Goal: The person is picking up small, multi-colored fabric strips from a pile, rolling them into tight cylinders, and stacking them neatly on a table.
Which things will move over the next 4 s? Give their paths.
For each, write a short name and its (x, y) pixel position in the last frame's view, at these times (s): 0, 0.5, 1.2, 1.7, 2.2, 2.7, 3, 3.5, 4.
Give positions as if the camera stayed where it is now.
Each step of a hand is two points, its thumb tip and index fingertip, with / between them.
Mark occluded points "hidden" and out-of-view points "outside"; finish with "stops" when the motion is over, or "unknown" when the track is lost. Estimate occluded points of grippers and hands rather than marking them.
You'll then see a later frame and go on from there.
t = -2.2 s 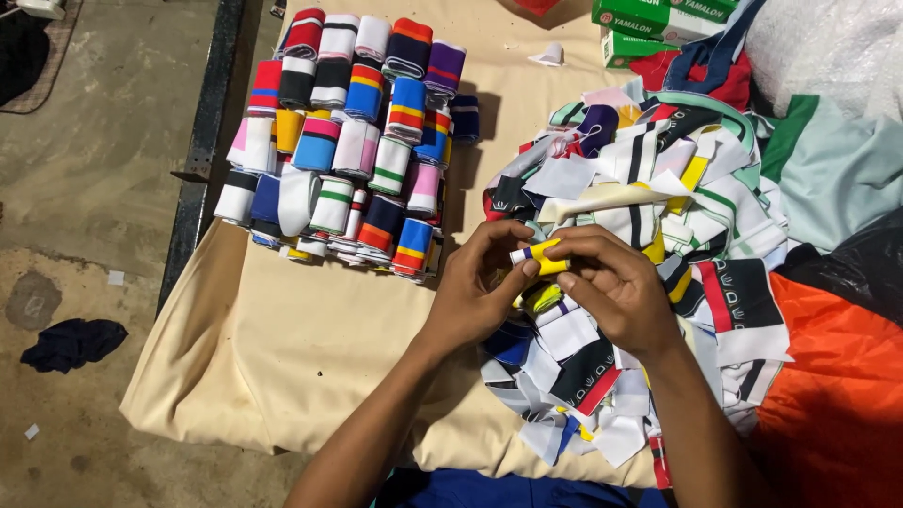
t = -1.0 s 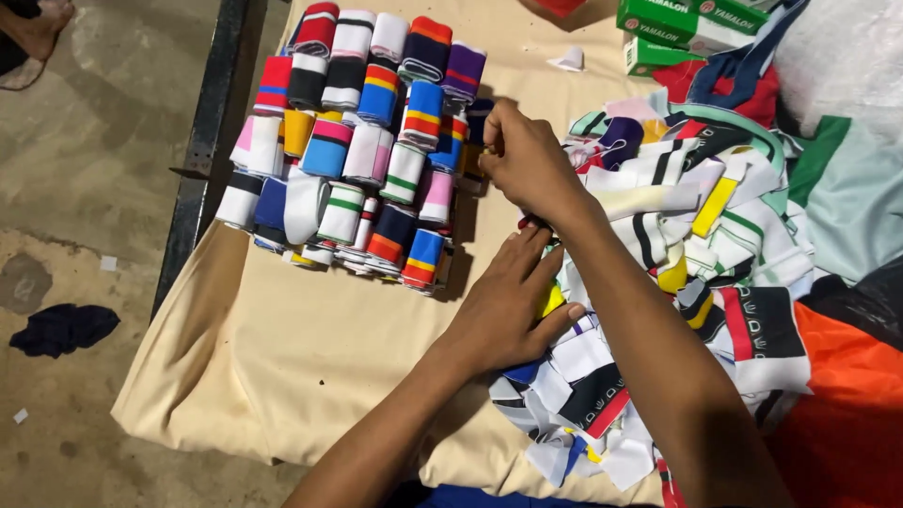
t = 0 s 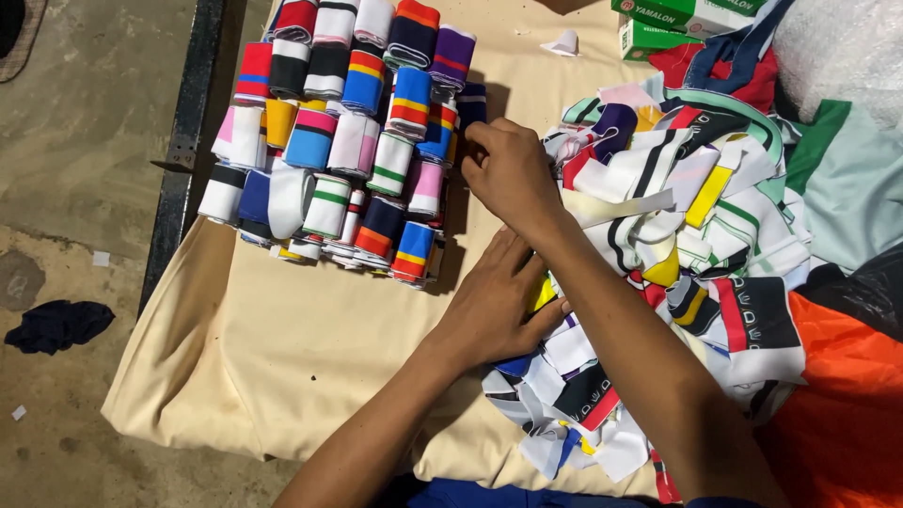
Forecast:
yellow fabric strip with black stripe: (545, 294) (545, 294) (545, 294) (530, 287) (539, 280) (558, 262) (545, 261) (547, 261) (561, 263)
left hand: (572, 305)/(561, 246) (570, 305)/(560, 248) (571, 301)/(561, 240) (486, 237)/(511, 205) (542, 272)/(554, 256) (560, 283)/(549, 270) (548, 266)/(540, 258) (550, 269)/(523, 248) (549, 270)/(556, 259)
right hand: (475, 159)/(465, 144) (472, 157)/(460, 138) (489, 125)/(482, 110) (543, 274)/(529, 274) (555, 279)/(550, 270) (577, 277)/(584, 238) (570, 280)/(570, 259) (582, 275)/(573, 252) (574, 279)/(575, 251)

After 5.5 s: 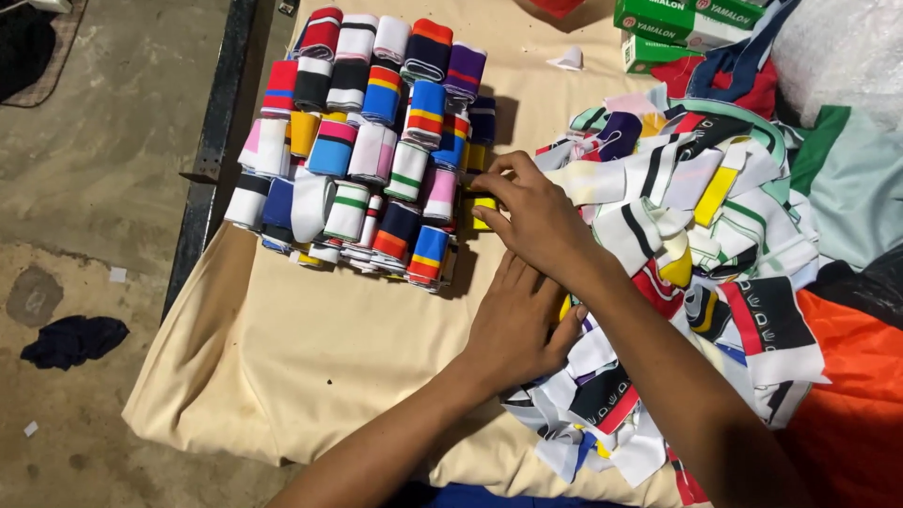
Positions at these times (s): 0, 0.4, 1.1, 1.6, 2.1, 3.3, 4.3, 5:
golden yellow fabric strip with white stripe: (566, 306) (566, 306) (566, 306) (538, 276) (556, 273) (549, 270) (553, 276) (557, 271)
left hand: (589, 310)/(574, 270) (581, 311)/(570, 279) (576, 308)/(565, 284) (573, 316)/(569, 272) (547, 288)/(557, 267) (559, 273)/(555, 252) (560, 281)/(560, 255) (536, 278)/(567, 251)
right hand: (485, 211)/(476, 186) (483, 227)/(474, 205) (479, 226)/(471, 195) (538, 249)/(541, 224) (564, 287)/(553, 257) (581, 277)/(578, 271) (584, 277)/(577, 275) (588, 269)/(574, 263)

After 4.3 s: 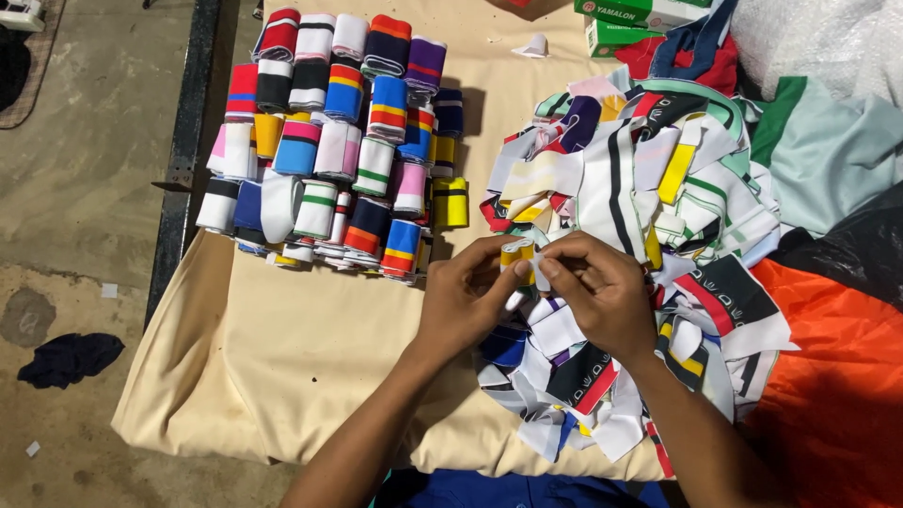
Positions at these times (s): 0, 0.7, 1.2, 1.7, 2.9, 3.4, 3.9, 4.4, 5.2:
golden yellow fabric strip with white stripe: (519, 262) (522, 257) (529, 266) (528, 242) (442, 255) stops
white fabric strip with purple stripe: (555, 327) (555, 327) (555, 327) (555, 327) (555, 327) (555, 327) (555, 327) (555, 327) (545, 299)
left hand: (524, 266)/(523, 241) (501, 265)/(528, 236) (534, 273)/(529, 246) (537, 295)/(532, 280) (547, 315)/(520, 330) (549, 311)/(525, 331) (552, 311)/(533, 316) (512, 269)/(517, 240) (526, 274)/(533, 260)
right hand: (545, 261)/(539, 259) (549, 253)/(536, 249) (549, 260)/(543, 252) (537, 242)/(545, 225) (450, 253)/(444, 234) (448, 265)/(436, 247) (481, 246)/(468, 227) (541, 308)/(530, 299) (547, 315)/(527, 304)

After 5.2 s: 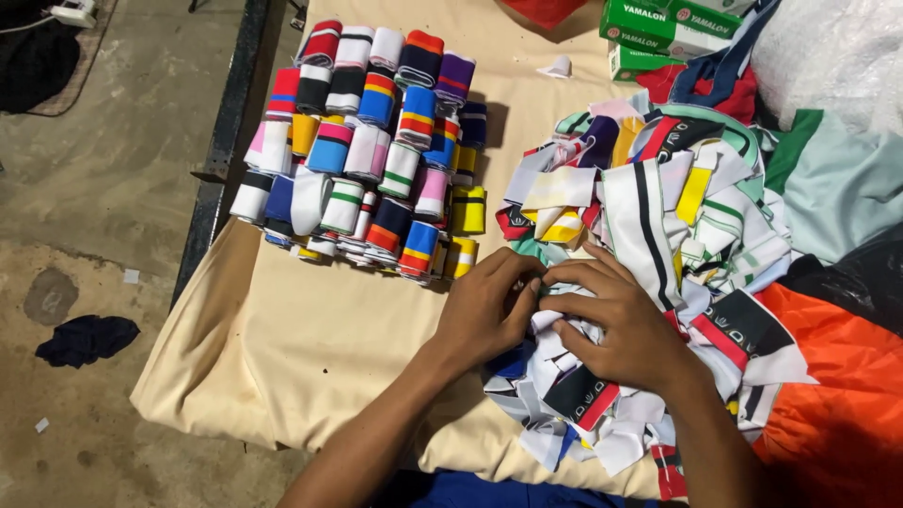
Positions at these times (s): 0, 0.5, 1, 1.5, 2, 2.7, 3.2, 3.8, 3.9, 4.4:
white fabric strip with purple stripe: (556, 306) (565, 282) (556, 272) (562, 267) (561, 270) (545, 268) (552, 267) (554, 267) (554, 269) (555, 277)
left hand: (538, 282)/(546, 269) (550, 296)/(547, 269) (548, 285)/(543, 262) (561, 295)/(534, 212) (548, 284)/(551, 261) (536, 272)/(529, 230) (539, 272)/(533, 250) (544, 278)/(541, 255) (541, 280)/(543, 259) (543, 293)/(543, 251)
right hand: (556, 324)/(537, 313) (569, 304)/(588, 255) (563, 281)/(562, 253) (576, 279)/(572, 254) (581, 287)/(578, 259) (561, 291)/(561, 243) (567, 287)/(557, 262) (567, 283)/(561, 260) stops

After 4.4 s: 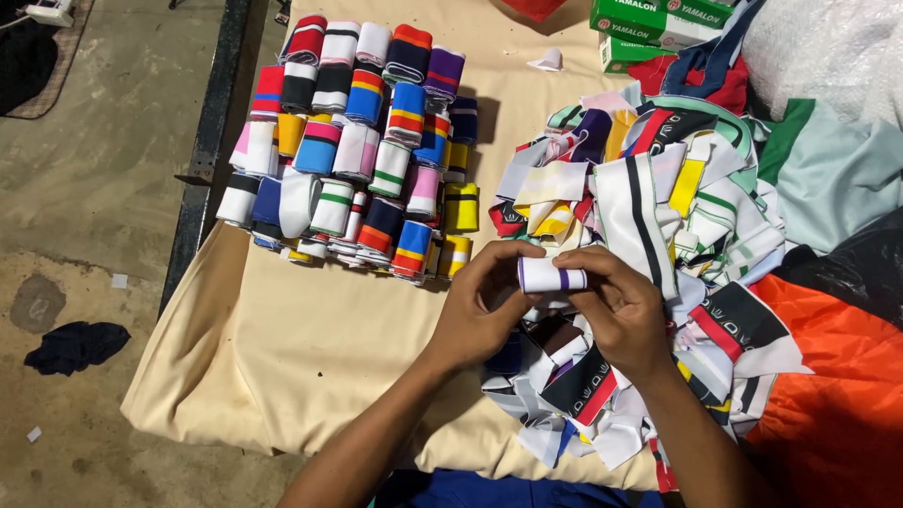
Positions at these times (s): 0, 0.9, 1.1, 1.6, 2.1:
right hand: (570, 284)/(563, 263) (554, 299)/(554, 268) (563, 287)/(561, 266) stops

